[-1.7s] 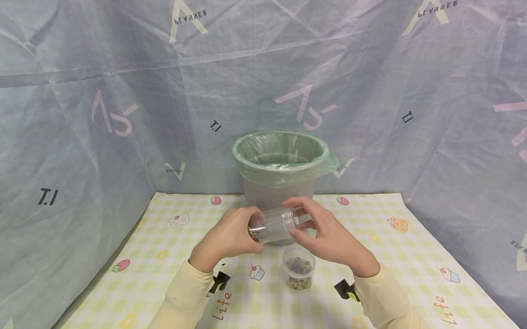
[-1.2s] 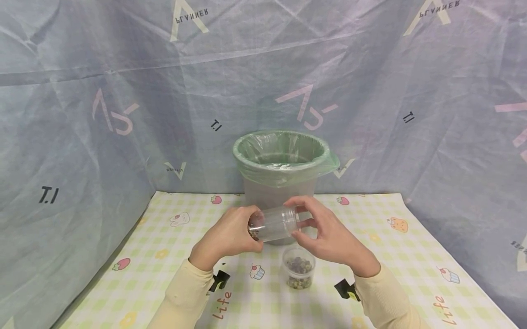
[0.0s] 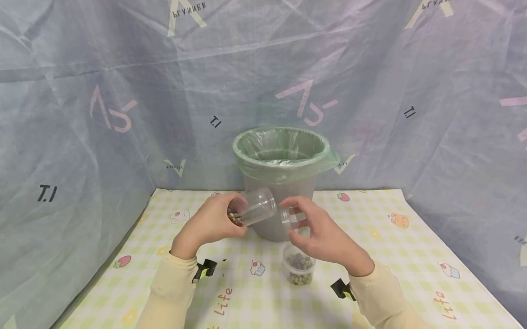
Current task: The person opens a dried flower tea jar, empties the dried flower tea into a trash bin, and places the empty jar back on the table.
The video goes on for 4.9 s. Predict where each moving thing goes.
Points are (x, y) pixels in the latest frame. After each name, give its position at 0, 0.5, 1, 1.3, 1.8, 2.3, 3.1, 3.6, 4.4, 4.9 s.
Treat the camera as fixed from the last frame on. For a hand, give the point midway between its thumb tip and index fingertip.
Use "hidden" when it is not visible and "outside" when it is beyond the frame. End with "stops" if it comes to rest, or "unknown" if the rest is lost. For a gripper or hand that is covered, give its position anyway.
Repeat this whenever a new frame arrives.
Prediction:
tall clear plastic jar: (251, 207) (231, 198) (225, 195) (225, 194) (227, 195) (228, 195) (227, 194) (222, 191) stops
clear round jar lid: (287, 220) (272, 237) (258, 263) (252, 272) (253, 276) stops
dried flower tea buds: (236, 218) (216, 209) (211, 207) (211, 206) (212, 207) (213, 207) (213, 207) (209, 205) stops
left hand: (246, 220) (231, 209) (226, 206) (225, 206) (227, 206) (227, 207) (228, 206) (223, 204) stops
right hand: (286, 220) (265, 240) (248, 257) (246, 273) (250, 283) (250, 283) (250, 270) (250, 262) (276, 225) (299, 203)

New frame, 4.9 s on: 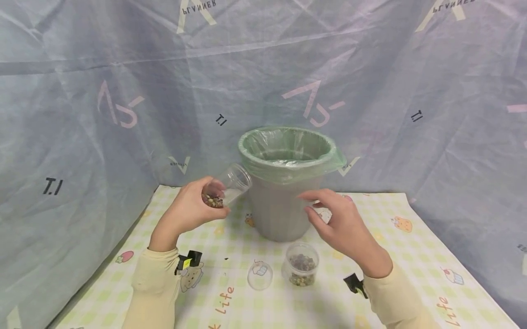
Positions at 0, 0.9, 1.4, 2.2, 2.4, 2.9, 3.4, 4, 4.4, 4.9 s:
tall clear plastic jar: (226, 187) (223, 187) (223, 186) (225, 186) (226, 185) (227, 174) (231, 159) (249, 142) (249, 133) (254, 126)
dried flower tea buds: (213, 201) (211, 201) (211, 200) (213, 200) (214, 200) (216, 190) (221, 175) (239, 158) (237, 146) (239, 137)
left hand: (228, 201) (226, 199) (226, 199) (227, 199) (229, 197) (231, 188) (232, 172) (246, 156) (246, 147) (248, 141)
right hand: (305, 204) (324, 161) (313, 167) (312, 170) stops

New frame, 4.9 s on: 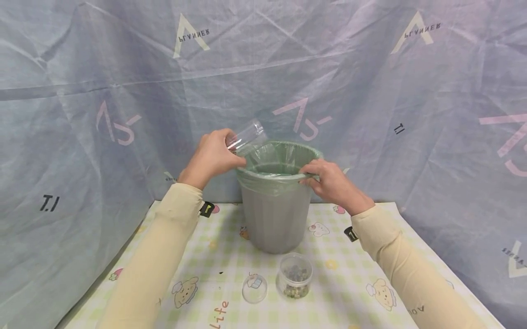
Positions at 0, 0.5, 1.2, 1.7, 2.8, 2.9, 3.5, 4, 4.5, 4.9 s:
tall clear plastic jar: (245, 140) (248, 136) (249, 143) (251, 146) (254, 147) (254, 147) (256, 148) (256, 149) (258, 147) (260, 146)
dried flower tea buds: (232, 150) (234, 148) (237, 146) (240, 149) (252, 152) (253, 152) (254, 153) (257, 154) (257, 153) (265, 156)
left hand: (241, 154) (242, 147) (243, 148) (245, 149) (245, 145) (245, 145) (247, 143) (248, 143) (250, 142) (252, 140)

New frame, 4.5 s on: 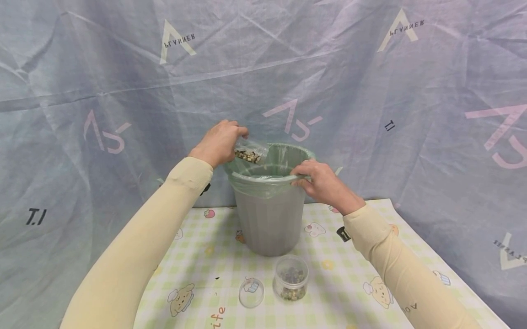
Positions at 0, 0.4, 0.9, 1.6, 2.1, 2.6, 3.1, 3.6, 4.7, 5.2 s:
tall clear plastic jar: (249, 150) (250, 149) (252, 148) (255, 151) (257, 155) (256, 154) (252, 151) (249, 151) (246, 143) (241, 136)
left hand: (240, 145) (242, 143) (244, 139) (253, 142) (256, 143) (255, 143) (246, 144) (239, 145) (231, 147) (237, 145)

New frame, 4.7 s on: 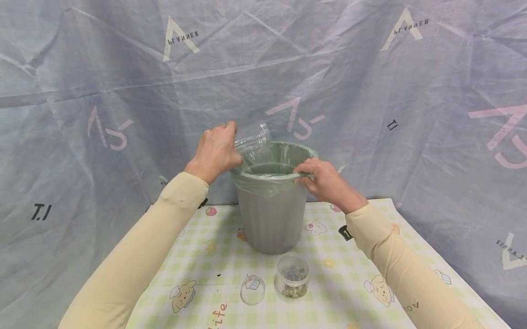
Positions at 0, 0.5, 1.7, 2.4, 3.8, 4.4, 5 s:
tall clear plastic jar: (249, 141) (244, 134) (238, 152) (229, 185) (225, 247) (224, 265) (224, 272)
left hand: (234, 145) (240, 143) (246, 161) (239, 191) (233, 250) (233, 268) (232, 275)

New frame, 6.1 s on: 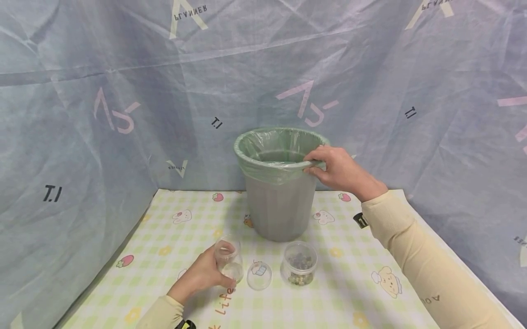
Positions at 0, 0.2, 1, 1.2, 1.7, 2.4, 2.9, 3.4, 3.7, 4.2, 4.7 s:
left hand: (236, 269) (236, 266) (235, 264) (233, 261) (229, 254) (228, 237) (232, 233) (238, 232) (241, 231) (248, 230) (261, 232)
right hand: (306, 169) (305, 168) (305, 166) (306, 166) (307, 165) (307, 168) (311, 171) (320, 174) (327, 178) (337, 190) (338, 204)

